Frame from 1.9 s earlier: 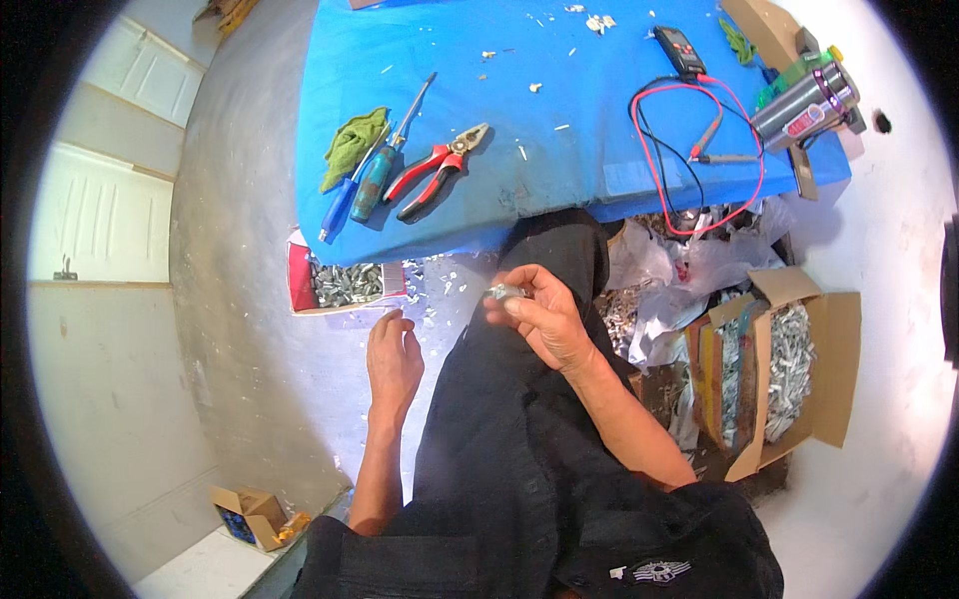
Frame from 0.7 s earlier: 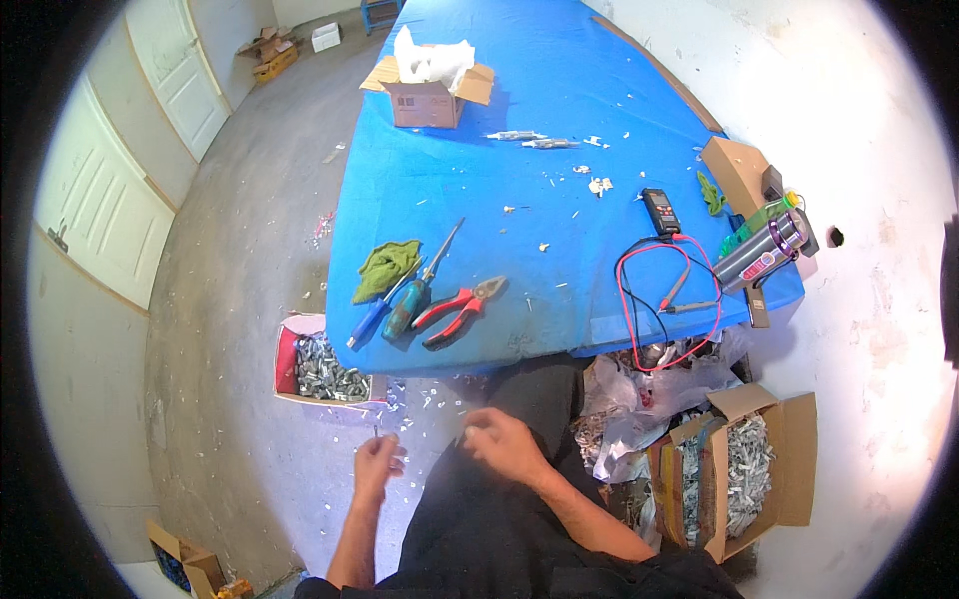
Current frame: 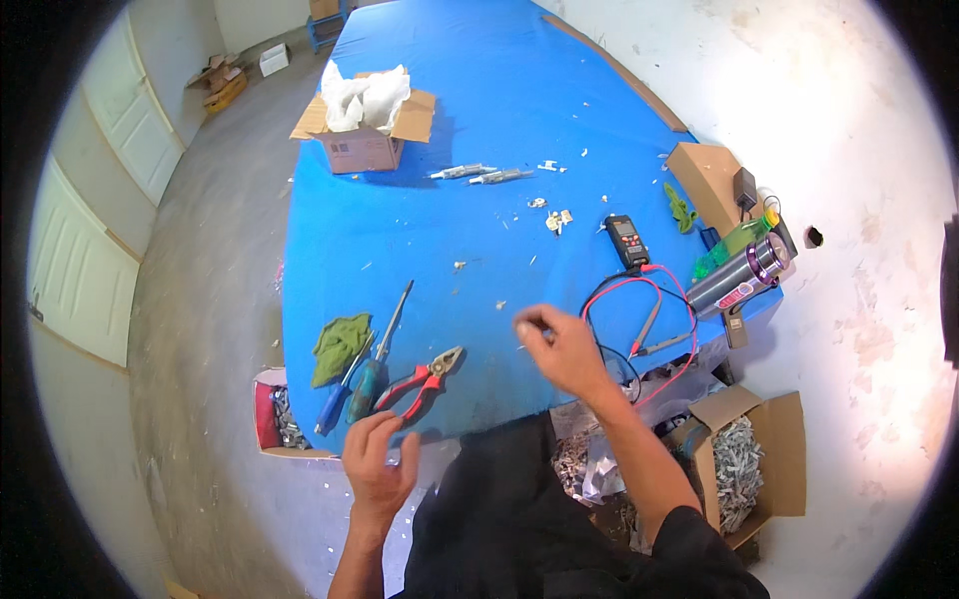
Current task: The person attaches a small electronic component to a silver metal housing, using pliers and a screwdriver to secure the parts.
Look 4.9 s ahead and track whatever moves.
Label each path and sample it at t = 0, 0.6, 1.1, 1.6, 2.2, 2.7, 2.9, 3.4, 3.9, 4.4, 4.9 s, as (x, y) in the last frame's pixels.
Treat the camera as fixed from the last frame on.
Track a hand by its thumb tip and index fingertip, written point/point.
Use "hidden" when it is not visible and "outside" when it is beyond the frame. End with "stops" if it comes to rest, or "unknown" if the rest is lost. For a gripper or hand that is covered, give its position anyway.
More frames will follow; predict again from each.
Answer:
long silver metal component with white tip: (501, 177) (500, 176) (507, 197) (522, 377) (536, 409) (546, 433) (546, 438) (544, 434) stops
left hand: (405, 435)/(395, 424) (428, 413)/(422, 395) (431, 413)/(423, 397) (431, 399)/(426, 385) (511, 451)/(502, 432) (504, 457)/(505, 447) (501, 460)/(503, 449) (493, 461)/(493, 445) (509, 471)/(502, 451) stops
right hand: (520, 329)/(517, 322) (521, 186)/(517, 172) (522, 216)/(525, 208) (511, 390)/(510, 369) (513, 420)/(509, 406) (550, 411)/(524, 429) (552, 418)/(527, 435) (547, 437)/(533, 426) (538, 448)/(526, 419) (528, 460)/(521, 418) (526, 465)/(517, 421)

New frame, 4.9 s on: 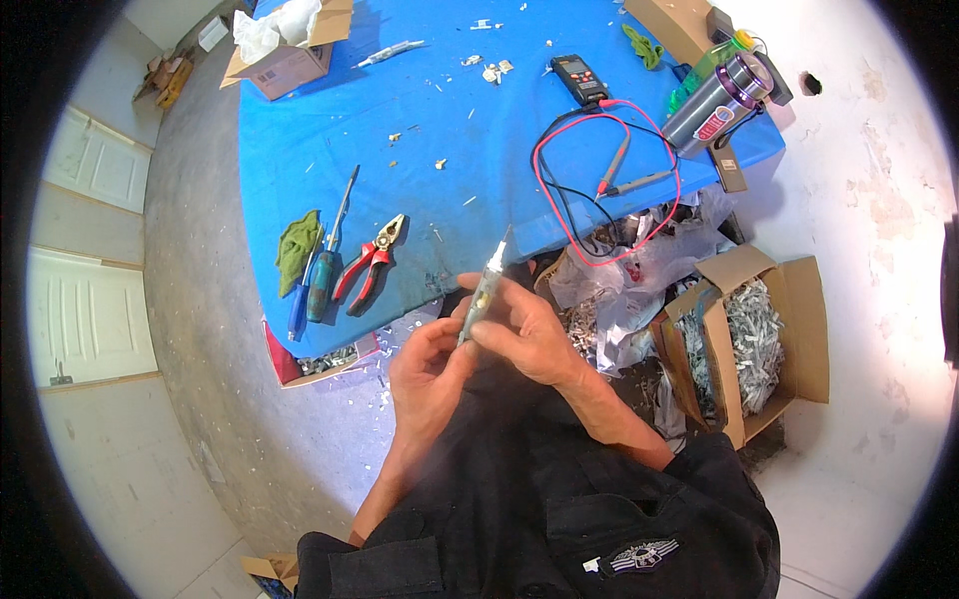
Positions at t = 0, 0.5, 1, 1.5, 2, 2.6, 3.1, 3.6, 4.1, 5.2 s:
long silver metal component with white tip: (482, 295) (496, 296) (483, 320) (466, 312) (460, 288) stops
large screwdriver with teal handle: (331, 247) (331, 247) (331, 247) (331, 247) (331, 246) (367, 318) (376, 345) stops
left hand: (470, 345)/(459, 321) (466, 345)/(455, 324) (435, 331)/(435, 323) (381, 288)/(368, 271) (325, 288)/(310, 277) (341, 359)/(333, 333) (349, 387)/(344, 360) stops
right hand: (476, 329)/(463, 282) (487, 320)/(475, 281) (515, 315)/(502, 294) (474, 321)/(465, 330) (466, 291)/(454, 305) (460, 291)/(450, 313) (458, 291)/(453, 317) (459, 291)/(464, 314) (453, 292)/(466, 307) (450, 292)/(463, 305)

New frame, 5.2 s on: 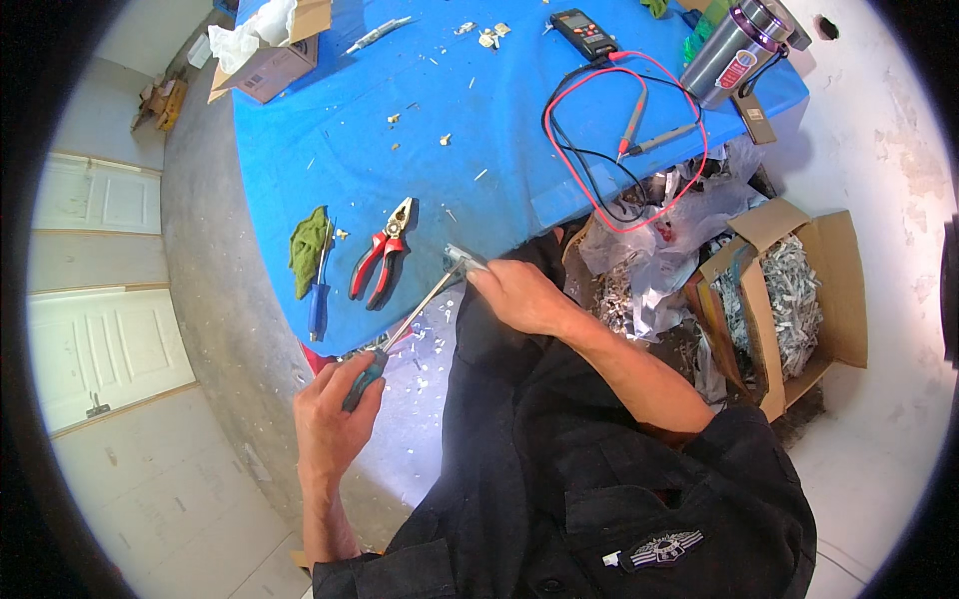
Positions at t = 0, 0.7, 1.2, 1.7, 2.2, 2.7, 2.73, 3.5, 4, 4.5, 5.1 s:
large screwdriver with teal handle: (390, 343) (394, 349) (394, 345) (389, 341) (398, 342) (396, 346) (396, 347) (401, 346) (413, 347) (407, 345) (422, 338)
left hand: (374, 384)/(366, 358) (380, 388)/(384, 358) (381, 385)/(380, 353) (373, 376)/(369, 345) (381, 389)/(384, 349) (379, 386)/(377, 353) (380, 385)/(377, 353) (388, 390)/(387, 348) (398, 386)/(393, 354) (394, 381)/(391, 349) (416, 372)/(410, 342)

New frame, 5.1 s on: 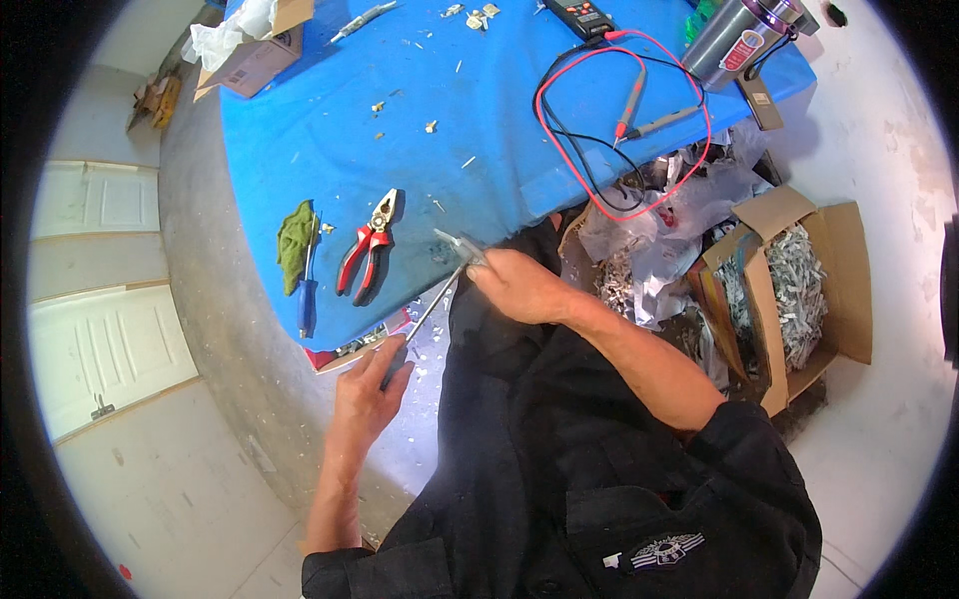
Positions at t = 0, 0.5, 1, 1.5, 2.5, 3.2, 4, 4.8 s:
long silver metal component with white tip: (472, 252) (471, 249) (470, 257) (473, 255) (507, 263) (500, 265) (495, 260) (491, 266)
large screwdriver with teal handle: (411, 334) (442, 302) (403, 337) (410, 332) (428, 356) (453, 367) stops
left hand: (408, 367)/(400, 337) (440, 340)/(430, 310) (402, 375)/(390, 345) (408, 364)/(400, 334) (437, 390)/(420, 362) (462, 404)/(445, 379) (459, 398)/(442, 373) (449, 398)/(448, 376)
right hand: (469, 270)/(483, 280) (471, 269)/(482, 287) (466, 272)/(479, 276) (469, 273)/(484, 285) (508, 244)/(489, 249) (501, 265)/(504, 254) (489, 262)/(498, 252) (487, 270)/(497, 258)

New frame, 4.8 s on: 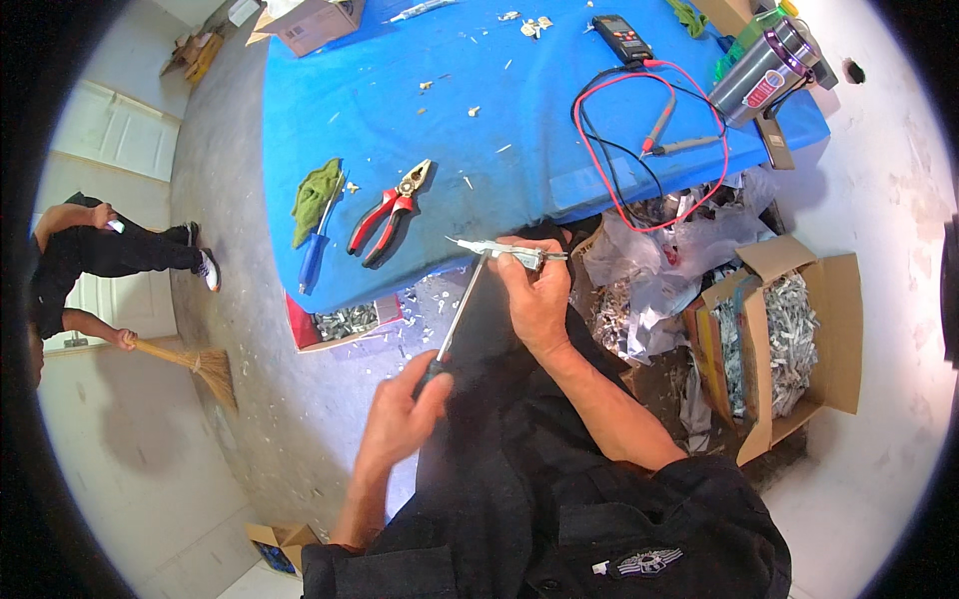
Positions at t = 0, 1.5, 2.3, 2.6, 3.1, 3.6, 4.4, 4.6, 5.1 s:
long silver metal component with white tip: (506, 252) (503, 248) (499, 244) (481, 270) (523, 247) (516, 248) (513, 238) (533, 232) (528, 232)
large screwdriver with teal handle: (444, 349) (474, 351) (396, 321) (401, 302) (442, 354) (447, 348) (400, 285) (419, 295) (417, 299)
left hand: (441, 379)/(442, 359) (485, 385)/(475, 360) (390, 354)/(388, 322) (390, 331)/(386, 306) (439, 390)/(429, 360) (448, 376)/(439, 340) (389, 306)/(387, 279) (407, 320)/(404, 295) (404, 323)/(402, 298)
right hand: (503, 254)/(513, 245) (494, 249)/(504, 247) (494, 252)/(507, 237) (487, 266)/(494, 249) (522, 248)/(527, 238) (518, 251)/(518, 244) (514, 255)/(517, 238) (533, 236)/(531, 232) (527, 243)/(529, 226)

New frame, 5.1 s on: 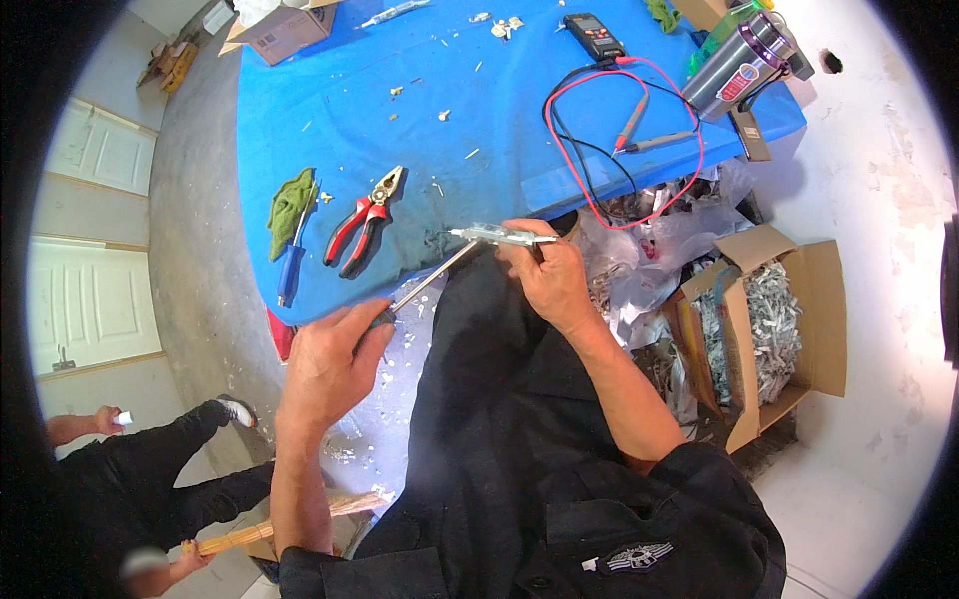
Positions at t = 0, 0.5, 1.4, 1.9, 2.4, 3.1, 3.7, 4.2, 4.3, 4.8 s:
long silver metal component with white tip: (503, 235) (522, 226) (718, 268) (636, 251) (570, 271) (494, 343) (467, 348) (445, 322) (439, 317) (427, 300)
large screwdriver with teal handle: (394, 308) (395, 316) (318, 265) (318, 269) (327, 211) (320, 207) stops
left hand: (384, 332)/(380, 307) (377, 340)/(376, 314) (313, 292)/(311, 269) (317, 293)/(306, 268) (323, 240)/(310, 213) (467, 357)/(476, 333) (449, 362)/(438, 352) (428, 339)/(414, 334) (423, 333)/(408, 332) (420, 312)/(412, 315)
right hand: (502, 247)/(505, 229) (540, 220)/(530, 222) (725, 292)/(715, 283) (666, 274)/(648, 269) (611, 284)/(579, 278) (520, 334)/(503, 323) (480, 366)/(481, 337) (457, 337)/(475, 320) (450, 332)/(471, 315) (432, 305)/(457, 290)

